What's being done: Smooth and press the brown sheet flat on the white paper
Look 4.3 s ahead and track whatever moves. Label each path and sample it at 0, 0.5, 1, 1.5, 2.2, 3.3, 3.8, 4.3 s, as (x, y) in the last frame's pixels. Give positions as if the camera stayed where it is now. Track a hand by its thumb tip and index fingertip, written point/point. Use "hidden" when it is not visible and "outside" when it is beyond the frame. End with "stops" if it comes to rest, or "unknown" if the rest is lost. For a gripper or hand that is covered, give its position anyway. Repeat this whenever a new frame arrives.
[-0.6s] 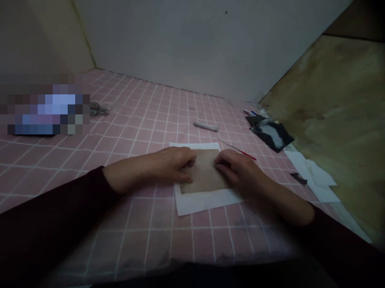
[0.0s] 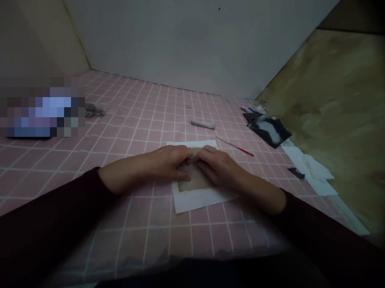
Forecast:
small dark ring: (195, 161) (204, 162) (214, 163) (205, 161) (215, 163) (210, 162) (211, 161) (198, 161)
right hand: (207, 164)/(203, 166) (208, 165)/(207, 166) (213, 163)/(210, 166) (210, 163)/(208, 165) (212, 162)/(212, 165) (210, 163)/(209, 163) (212, 161)/(207, 164) (208, 164)/(205, 167)

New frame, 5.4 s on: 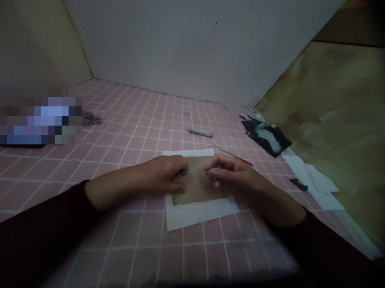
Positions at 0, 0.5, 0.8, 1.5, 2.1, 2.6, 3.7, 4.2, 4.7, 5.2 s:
small dark ring: (211, 174) (213, 173) (213, 168) (213, 165) (213, 167) (212, 168) (210, 170) (206, 168) (215, 153) (208, 153)
left hand: (183, 189)/(183, 178) (183, 189)/(182, 178) (183, 189)/(182, 177) (184, 189)/(182, 178) (184, 190)/(182, 178) (183, 189)/(182, 178) (184, 189)/(183, 178) (183, 190)/(183, 178) (181, 186)/(180, 184) (186, 191)/(189, 191)
right hand: (212, 173)/(208, 171) (214, 170)/(209, 170) (215, 166)/(214, 166) (216, 164)/(215, 163) (214, 170)/(210, 163) (214, 170)/(210, 165) (212, 173)/(207, 171) (208, 173)/(207, 170) (220, 151)/(219, 151) (212, 153)/(209, 154)

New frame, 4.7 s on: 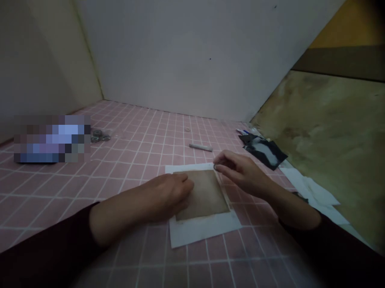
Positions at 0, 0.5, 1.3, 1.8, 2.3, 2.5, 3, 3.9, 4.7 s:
left hand: (184, 200)/(182, 198) (188, 205)/(191, 205) (200, 219)/(194, 206) (201, 213)/(195, 212) (195, 215)/(196, 219) (197, 224)/(196, 227) (199, 224)/(199, 231) (200, 223)/(199, 232) (197, 223)/(197, 229)
right hand: (219, 165)/(219, 165) (212, 167)/(210, 168) (213, 164)/(210, 166) (213, 163)/(209, 166) (213, 163)/(209, 166) (213, 163)/(209, 166) (213, 163)/(208, 166) (214, 164)/(210, 167) (215, 164)/(212, 167)

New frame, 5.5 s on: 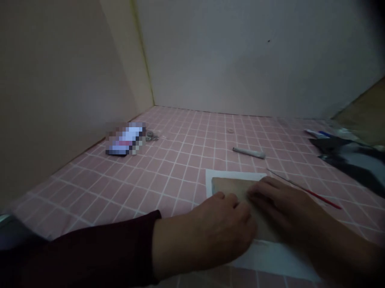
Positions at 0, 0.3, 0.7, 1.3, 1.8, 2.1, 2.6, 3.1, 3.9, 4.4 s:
left hand: (242, 229)/(240, 231) (240, 229)/(238, 233) (240, 228)/(239, 232) (236, 227)/(240, 229) (235, 231)/(235, 237) (237, 231)/(237, 238) (232, 215)/(228, 220) (230, 212)/(227, 214) stops

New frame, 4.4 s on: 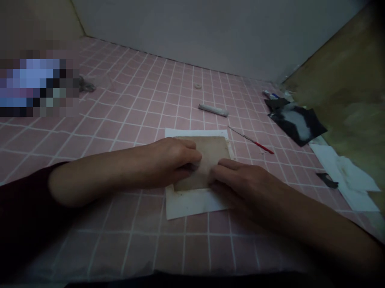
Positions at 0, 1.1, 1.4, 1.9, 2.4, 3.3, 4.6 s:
right hand: (219, 185)/(216, 192) (222, 188)/(218, 194) (227, 189)/(221, 194) (213, 187)/(205, 191) (216, 188)/(212, 194) (218, 186)/(210, 189) (212, 183)/(206, 189)

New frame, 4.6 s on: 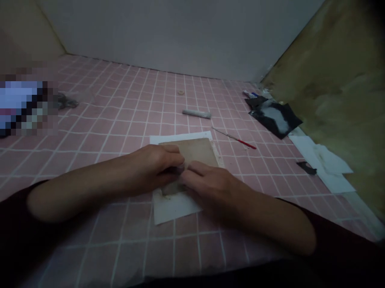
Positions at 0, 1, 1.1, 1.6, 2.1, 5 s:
right hand: (199, 184)/(193, 190) (205, 185)/(196, 190) (205, 184)/(196, 188) (199, 185)/(194, 190) (203, 189)/(195, 195) (211, 190)/(199, 194)

